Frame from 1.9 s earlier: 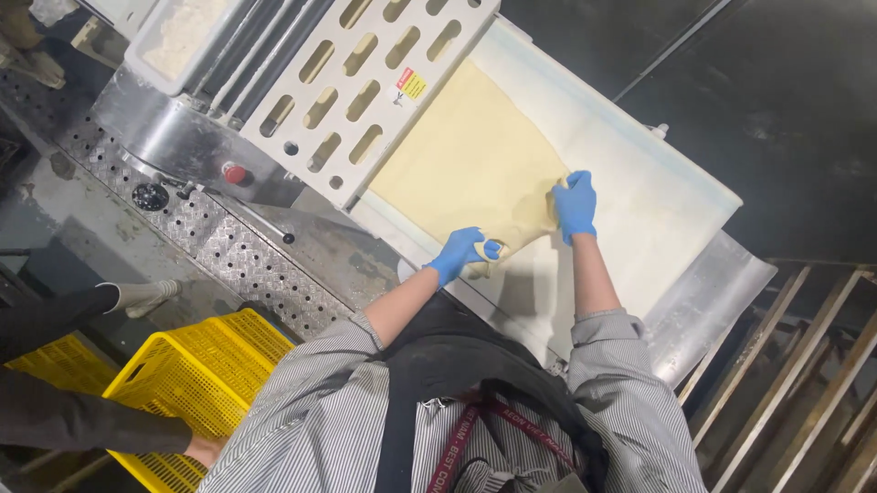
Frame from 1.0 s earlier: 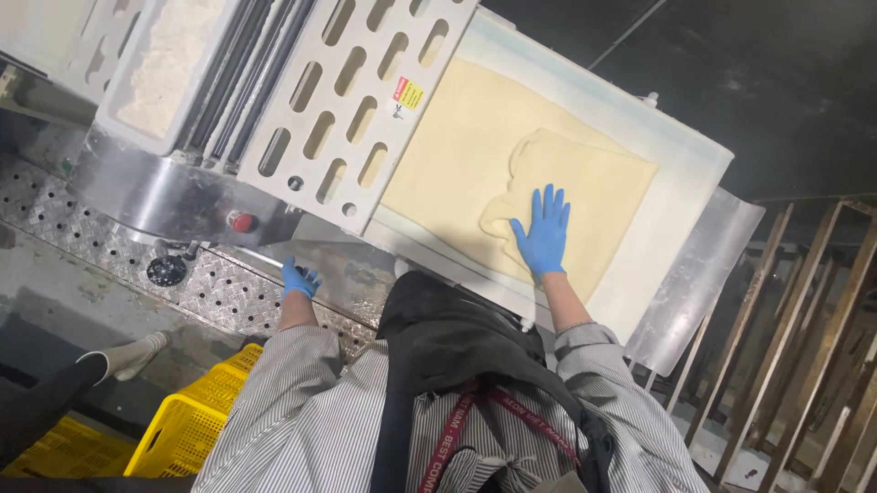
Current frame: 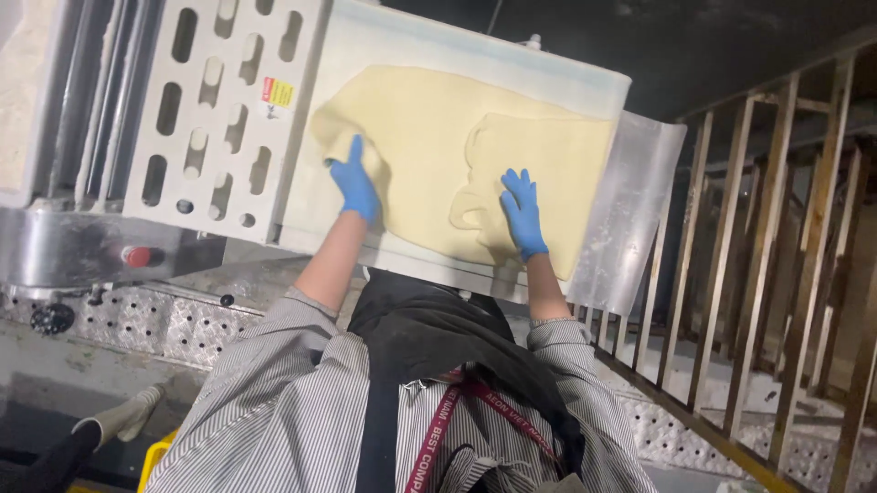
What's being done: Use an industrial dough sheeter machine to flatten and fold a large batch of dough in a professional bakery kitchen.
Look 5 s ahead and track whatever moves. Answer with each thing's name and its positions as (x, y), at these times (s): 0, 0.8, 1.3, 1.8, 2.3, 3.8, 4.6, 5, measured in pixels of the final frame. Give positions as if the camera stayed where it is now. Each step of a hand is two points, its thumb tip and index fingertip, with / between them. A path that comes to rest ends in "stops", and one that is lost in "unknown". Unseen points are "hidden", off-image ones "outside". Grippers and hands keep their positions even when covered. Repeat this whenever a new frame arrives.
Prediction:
pale yellow dough sheet: (459, 164) (610, 196) (572, 169) (597, 175) (604, 171) (598, 178) (567, 103) (390, 142)
left hand: (357, 138)/(356, 136) (559, 165)/(588, 140) (429, 79)/(442, 64) (549, 143)/(557, 137) (568, 163)/(575, 151) (592, 161)/(593, 159) (435, 8)/(442, 5) (334, 181)/(337, 159)
right hand: (501, 195)/(502, 177) (551, 248)/(552, 242) (420, 203)/(429, 198) (543, 247)/(540, 246) (562, 254)/(559, 251) (548, 243)/(555, 240) (523, 147)/(530, 119) (442, 221)/(433, 208)

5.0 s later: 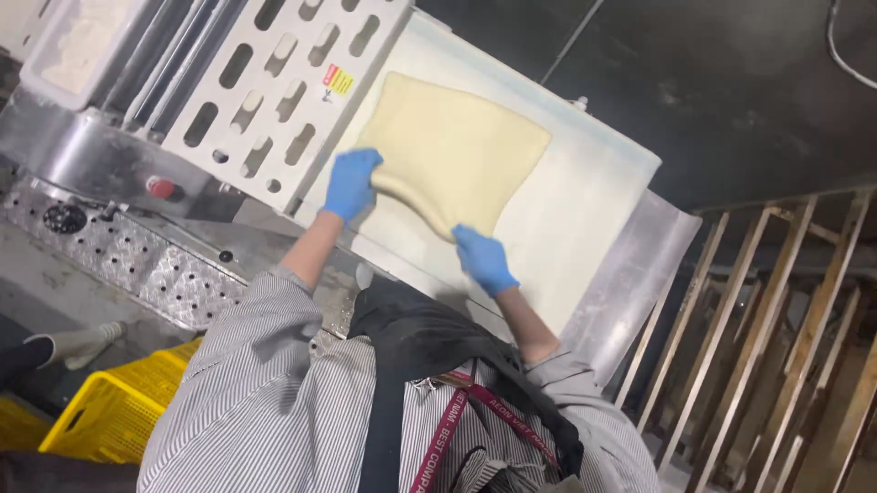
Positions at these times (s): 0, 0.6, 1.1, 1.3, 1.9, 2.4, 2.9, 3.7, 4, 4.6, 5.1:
pale yellow dough sheet: (449, 153) (283, 136) outside outside outside stops
thickness lever with large black knob: (64, 219) (64, 219) outside outside (20, 134) (20, 134) (20, 134) (10, 127) (28, 127) outside outside
metal direction control bar with small black ball ends: (185, 236) (185, 236) (185, 236) (185, 236) (172, 212) (169, 213) (159, 215) (127, 209) (123, 208) (147, 202) (152, 201)
left hand: (369, 180)/(378, 161) (207, 221)/(184, 201) outside outside/(1, 123) (191, 218)/(181, 188) (196, 221)/(168, 179) (190, 217)/(162, 180) outside/(14, 93) (13, 95)/(41, 114) outside outside
right hand: (459, 245)/(453, 230) (386, 182)/(406, 141) (357, 189)/(381, 157) (363, 185)/(388, 159) (325, 192)/(342, 185) (338, 189)/(356, 187) (339, 189)/(357, 186) (215, 241)/(231, 245) (208, 245)/(228, 243) (224, 263)/(246, 223) (230, 260)/(249, 222)

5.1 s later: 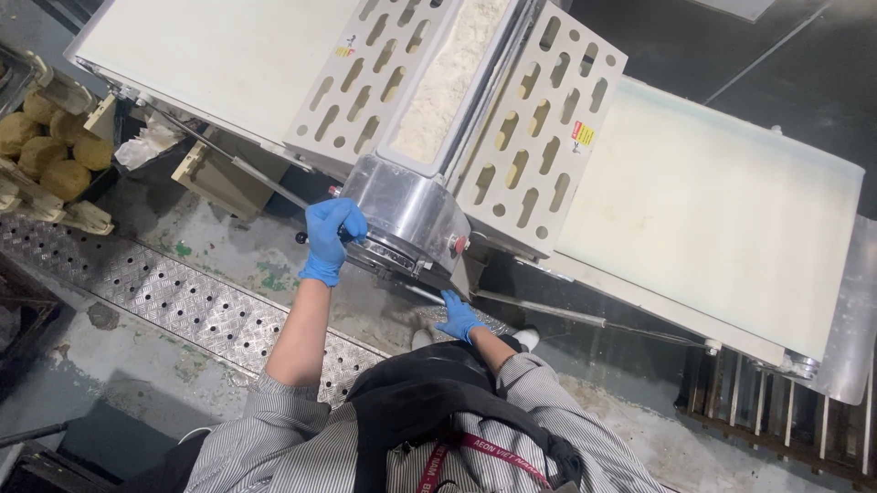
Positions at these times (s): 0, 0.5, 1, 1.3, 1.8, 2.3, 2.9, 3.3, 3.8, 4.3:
thickness lever with large black knob: (343, 227) (340, 227) (408, 256) (409, 261) (407, 259) (408, 257) (409, 258) (423, 268) (435, 275) (432, 274)
metal direction control bar with small black ball ends: (386, 274) (385, 276) (402, 284) (411, 288) (409, 285) (408, 285) (409, 285) (397, 280) stops
left hand: (347, 204)/(353, 231) (347, 204)/(351, 231) (428, 265)/(429, 249) (434, 280)/(441, 260) (428, 268)/(431, 264) (426, 265)/(431, 264) (434, 265)/(438, 261) (445, 267)/(441, 259) (445, 279)/(444, 271) (445, 276)/(442, 270)
right hand: (433, 326)/(443, 287) (432, 325)/(441, 286) (443, 311)/(451, 308) (444, 312)/(449, 304) (444, 315)/(450, 298) (444, 318)/(450, 297) (444, 316)/(451, 297) (438, 332)/(448, 291) stops

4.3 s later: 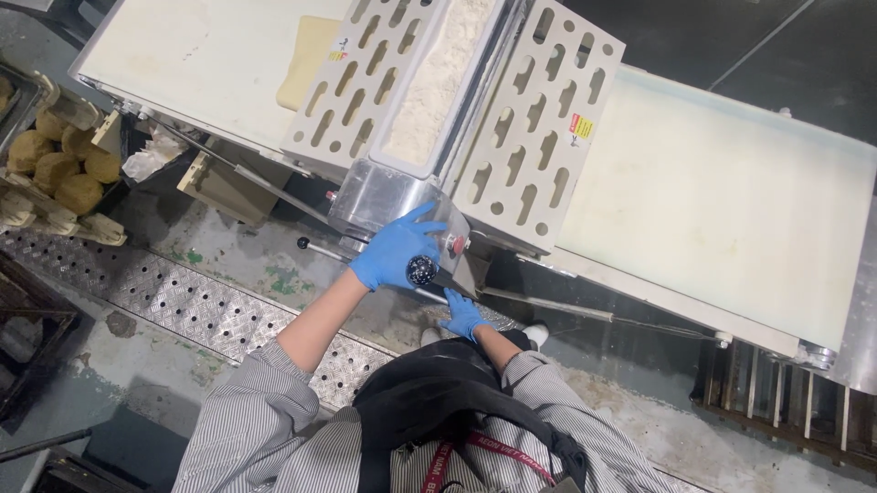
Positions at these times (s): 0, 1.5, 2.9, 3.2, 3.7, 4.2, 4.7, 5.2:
left hand: (433, 271)/(430, 265) (429, 269)/(429, 268) (434, 264)/(435, 255) (438, 272)/(433, 257) (438, 270)/(431, 256) (437, 267)/(434, 251) (435, 273)/(428, 262) (435, 292)/(442, 267)
right hand: (436, 324)/(445, 286) (436, 323)/(443, 286) (440, 318)/(447, 288) (440, 322)/(447, 287) (440, 323)/(447, 287) (440, 324)/(446, 287) (439, 324)/(449, 286) (496, 294)/(494, 285)

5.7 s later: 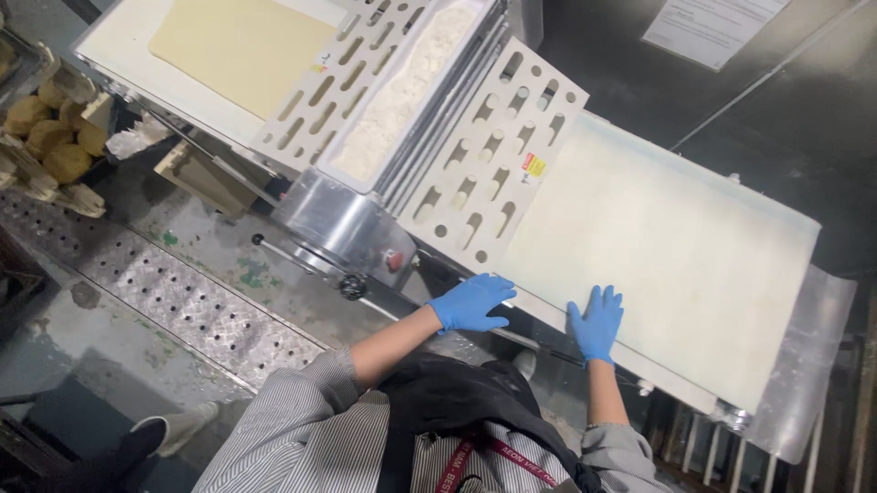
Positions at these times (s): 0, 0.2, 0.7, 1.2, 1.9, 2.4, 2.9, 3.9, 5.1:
pale yellow dough sheet: (244, 52) (244, 52) (244, 52) (244, 52) (583, 211) (603, 208) (605, 217) (639, 237) (714, 242)
metal direction control bar with small black ball ends: (343, 285) (343, 285) (343, 285) (343, 285) (343, 285) (343, 285) (343, 306) (368, 305) (368, 305)
left hand: (504, 325)/(510, 295) (549, 325)/(549, 291) (565, 296)/(554, 263) (528, 264)/(499, 242) (587, 288)/(592, 273) (563, 273)/(562, 254) (365, 305)/(353, 312) (633, 286)/(610, 270) (640, 226)/(637, 216)
right hand: (569, 304)/(598, 287) (578, 296)/(611, 275) (632, 284)/(664, 262) (622, 239)/(647, 213) (632, 206)/(655, 190) (655, 163)/(669, 144) (554, 248)/(568, 215) (662, 196)/(663, 194) (692, 241)/(681, 227)

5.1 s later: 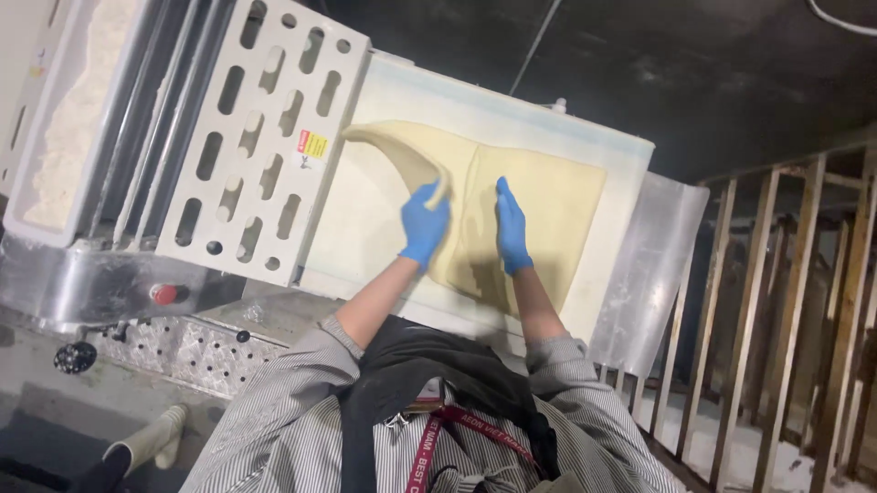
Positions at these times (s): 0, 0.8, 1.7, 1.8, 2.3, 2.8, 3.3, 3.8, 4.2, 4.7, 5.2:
pale yellow dough sheet: (493, 212) (540, 233) (551, 243) (549, 242) (545, 207) (420, 211) (366, 241) (326, 221) (326, 221) (326, 221) (408, 215)
thickness lever with large black knob: (75, 357) (75, 357) (75, 357) (75, 357) (75, 357) (75, 357) (75, 357) outside (59, 279) (48, 278) (39, 292)
left hand: (442, 195)/(440, 185) (566, 203)/(564, 186) (561, 203)/(585, 197) (543, 209)/(574, 206) (495, 120)/(500, 113) (357, 246)/(363, 228) (326, 286)/(324, 264) outside (32, 255)/(49, 272) (27, 265)/(47, 275) (27, 273)/(45, 284)
right hand: (502, 200)/(499, 182) (530, 263)/(536, 255) (543, 280)/(549, 272) (541, 282)/(552, 265) (531, 240)/(538, 223) (441, 285)/(434, 269) (388, 187)/(395, 150) (138, 43)/(119, 29) outside (540, 150)/(538, 145) (423, 250)/(463, 232)

